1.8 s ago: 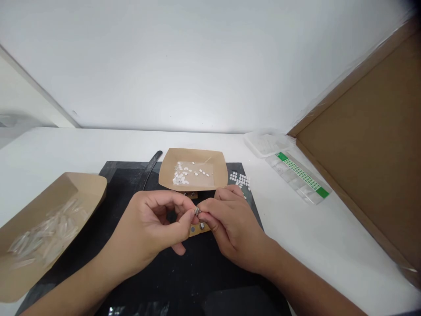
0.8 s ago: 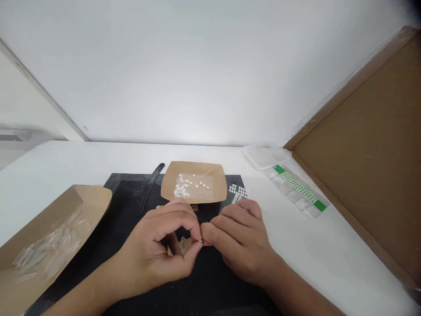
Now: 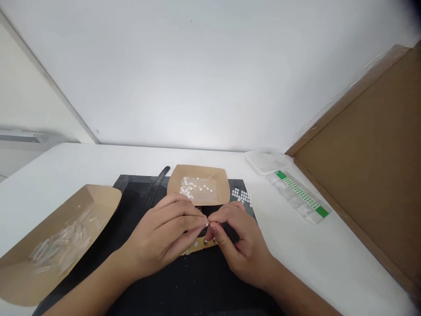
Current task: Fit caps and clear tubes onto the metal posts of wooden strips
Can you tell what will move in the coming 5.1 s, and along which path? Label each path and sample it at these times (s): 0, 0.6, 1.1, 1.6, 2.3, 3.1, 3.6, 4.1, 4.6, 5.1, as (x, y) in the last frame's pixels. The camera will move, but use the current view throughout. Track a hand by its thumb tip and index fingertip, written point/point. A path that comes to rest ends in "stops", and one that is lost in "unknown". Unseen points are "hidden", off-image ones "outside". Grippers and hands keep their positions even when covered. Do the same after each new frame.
small metal post: (208, 223) (207, 221) (207, 222) (207, 226) (206, 227) (206, 228) (205, 227) (206, 228) (201, 227) (205, 230)
left hand: (199, 226)/(211, 226) (199, 219)/(209, 215) (200, 221)/(209, 220) (199, 225)/(207, 223) (198, 226)/(205, 225) (199, 228)/(204, 226) (197, 226)/(203, 228) (199, 226)/(204, 229) (198, 229)/(197, 236) (198, 227)/(203, 230)
right hand: (213, 224)/(209, 235) (214, 224)/(211, 225) (209, 224)/(211, 229) (205, 228)/(213, 233) (207, 227)/(212, 234) (207, 227)/(210, 232) (208, 227)/(208, 229) (209, 226)/(211, 237) (205, 228)/(206, 237) (206, 229)/(209, 234)

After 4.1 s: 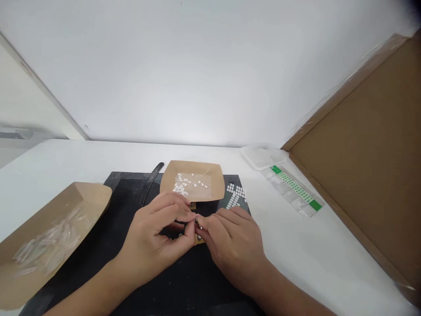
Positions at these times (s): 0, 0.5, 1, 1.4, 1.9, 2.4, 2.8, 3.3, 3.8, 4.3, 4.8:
left hand: (191, 222)/(196, 225) (190, 225)/(189, 232) (190, 224)/(194, 226) (193, 220)/(197, 220) (194, 217)/(196, 226) (195, 211)/(194, 217) (198, 213)/(196, 218) (199, 212)/(197, 217) (200, 213)/(198, 217) (198, 228)/(199, 227) (191, 228)/(194, 236)
right hand: (202, 222)/(204, 233) (197, 224)/(199, 233) (198, 225)/(201, 230) (198, 227)/(199, 233) (197, 229)/(200, 237) (198, 226)/(203, 228) (198, 223)/(203, 228) (199, 223)/(204, 229) (200, 222)/(206, 228) (195, 231)/(204, 237) (196, 229)/(206, 238)

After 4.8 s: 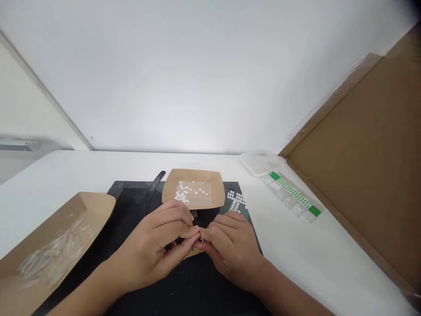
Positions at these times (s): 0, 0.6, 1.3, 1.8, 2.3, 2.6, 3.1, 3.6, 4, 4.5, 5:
small metal post: (201, 238) (197, 242) (193, 245) stops
clear sheet of white adhesive dots: (235, 203) (235, 203) (235, 203) (235, 203) (235, 203) (235, 203) (233, 213) (231, 212) (232, 213) (221, 205) (221, 205)
small paper tray of white pieces: (193, 189) (193, 189) (193, 189) (193, 189) (193, 189) (193, 189) (193, 189) (193, 189) (193, 189) (194, 185) (196, 179)
left hand: (193, 235)/(196, 243) (194, 242)/(195, 245) (186, 233)/(181, 233) (180, 207)/(178, 211) (157, 201)/(177, 174) (165, 199)/(170, 177) (156, 199)/(157, 186) (153, 195)/(154, 185) (166, 201)/(172, 198) (181, 215)/(186, 215) (187, 218)/(192, 205)
right hand: (198, 236)/(207, 245) (198, 240)/(200, 242) (196, 246)/(196, 247) (194, 249)/(194, 249) (200, 254)/(199, 238) (247, 191)/(246, 197) (237, 201)/(237, 203) (239, 199)/(239, 204) (241, 195)/(241, 200) (235, 195)/(234, 198) (218, 207)/(216, 209)

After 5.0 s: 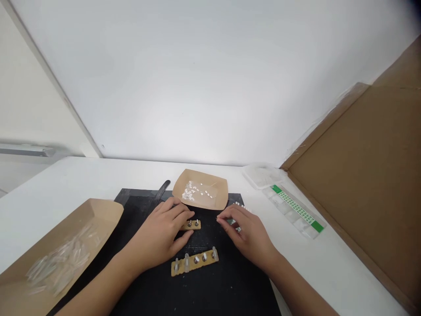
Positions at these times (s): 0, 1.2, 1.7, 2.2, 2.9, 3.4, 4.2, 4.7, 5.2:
clear sheet of white adhesive dots: (234, 222) (234, 222) (234, 222) (234, 222) (234, 222) (230, 229) (235, 226) (238, 232) (234, 233)
left hand: (191, 229)/(196, 216) (197, 232)/(196, 226) stops
right hand: (222, 219)/(220, 221) (209, 220)/(209, 224) (208, 222)/(209, 226) (210, 223)/(207, 226) (212, 225)/(207, 229) (233, 212)/(234, 213) (241, 212)/(241, 211) (241, 226)/(241, 218) (241, 222)/(242, 227)

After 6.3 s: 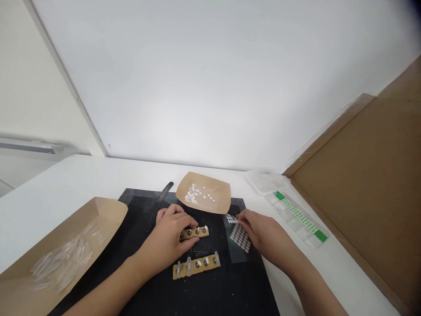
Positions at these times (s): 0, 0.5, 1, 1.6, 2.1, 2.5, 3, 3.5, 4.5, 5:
left hand: (196, 236)/(196, 230) (199, 232)/(199, 230) (198, 232)/(199, 232) (198, 232)/(198, 232) (198, 231)/(199, 234) (201, 231)/(199, 236) (201, 232)/(198, 235) (201, 230)/(199, 236) (201, 228)/(198, 235) (200, 232)/(199, 233)
right hand: (242, 221)/(241, 226) (237, 217)/(235, 220) (240, 212)/(241, 216) (249, 208)/(249, 213) (244, 211)/(242, 213) (207, 227)/(206, 229) (204, 225)/(203, 230) (203, 225)/(203, 230) (201, 227)/(202, 231) (215, 221)/(213, 218)

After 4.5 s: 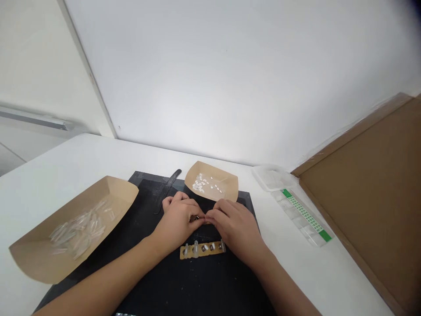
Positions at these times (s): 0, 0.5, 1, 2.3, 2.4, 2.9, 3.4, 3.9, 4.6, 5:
clear sheet of white adhesive dots: (247, 225) (247, 225) (246, 228) (252, 226) (252, 214) (252, 214) (252, 214) (252, 214) (252, 214) hidden
wooden strip with bare metal posts: (198, 218) (201, 220) (202, 220) (202, 219) (203, 220) (217, 218) (217, 218) (217, 218) (217, 218) (202, 221)
left hand: (209, 216)/(205, 222) (208, 219)/(207, 221) (207, 220)/(206, 222) (207, 222)/(205, 221) (207, 221)/(204, 221) (216, 228)/(222, 224) (222, 242)/(230, 245) (220, 233)/(223, 236) (221, 229)/(224, 231) (208, 219)/(205, 207)
right hand: (210, 215)/(210, 219) (225, 210)/(223, 208) (257, 209)/(255, 212) (256, 212)/(256, 219) (259, 211)/(260, 219) (239, 220)/(237, 225) (226, 237)/(226, 245) (224, 231)/(226, 240) (235, 220)/(233, 230) (226, 213)/(224, 219)

